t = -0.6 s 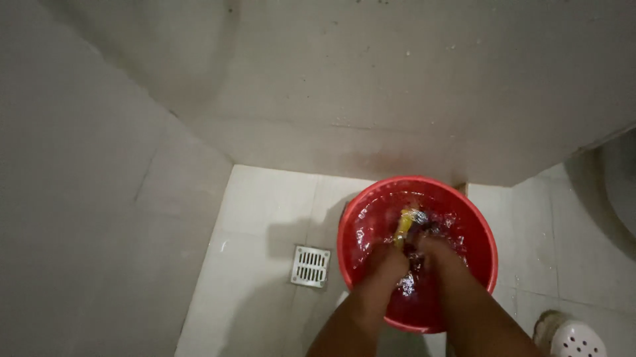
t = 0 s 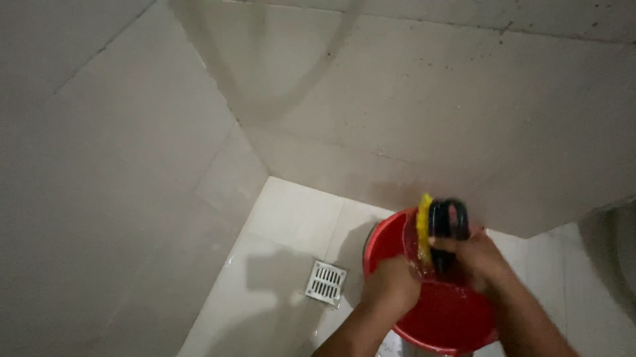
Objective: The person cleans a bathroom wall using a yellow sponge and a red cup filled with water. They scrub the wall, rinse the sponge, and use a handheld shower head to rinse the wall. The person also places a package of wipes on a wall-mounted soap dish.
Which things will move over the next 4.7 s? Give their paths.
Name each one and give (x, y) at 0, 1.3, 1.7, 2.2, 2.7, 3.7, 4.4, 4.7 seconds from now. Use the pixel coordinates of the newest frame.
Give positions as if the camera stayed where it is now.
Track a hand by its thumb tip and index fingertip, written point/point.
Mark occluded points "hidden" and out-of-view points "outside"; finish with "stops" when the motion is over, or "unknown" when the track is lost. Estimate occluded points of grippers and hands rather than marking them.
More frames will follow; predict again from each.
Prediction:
black scrub brush with yellow bristles: (441, 232) (406, 141) (426, 87) (491, 68) (424, 181) (386, 26) (378, 183) (369, 158)
red plastic cup with spout: (435, 248) (418, 203) (421, 198) (424, 197) (429, 201) (373, 196) (367, 186) (359, 189)
left hand: (414, 270)/(409, 273) (391, 229)/(390, 233) (392, 231)/(392, 228) (389, 225)/(391, 233) (392, 231)/(392, 234) (349, 220)/(350, 219) (351, 218)/(352, 221) (349, 222)/(346, 221)
right hand: (431, 242)/(441, 222) (415, 155)/(423, 122) (418, 121)/(452, 73) (469, 103)/(519, 62) (419, 202)/(432, 187) (384, 76)/(407, 18) (365, 185)/(378, 193) (371, 165)/(381, 151)

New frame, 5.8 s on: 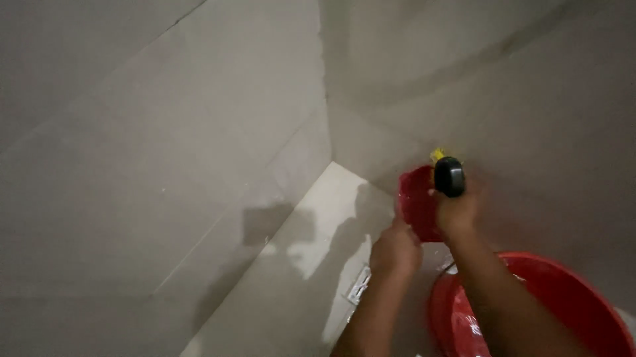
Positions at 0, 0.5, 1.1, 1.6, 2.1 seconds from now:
black scrub brush with yellow bristles: (447, 176) (438, 158) (452, 94) (437, 161) (441, 195)
red plastic cup with spout: (433, 203) (424, 201) (425, 198) (415, 201) (438, 207)
left hand: (411, 233)/(404, 224) (409, 231)/(402, 227) (401, 232)/(398, 225) (393, 231)/(389, 229) (415, 234)/(405, 226)
right hand: (440, 178)/(448, 173) (444, 180)/(448, 176) (472, 122)/(480, 76) (420, 180)/(440, 164) (433, 188)/(439, 198)

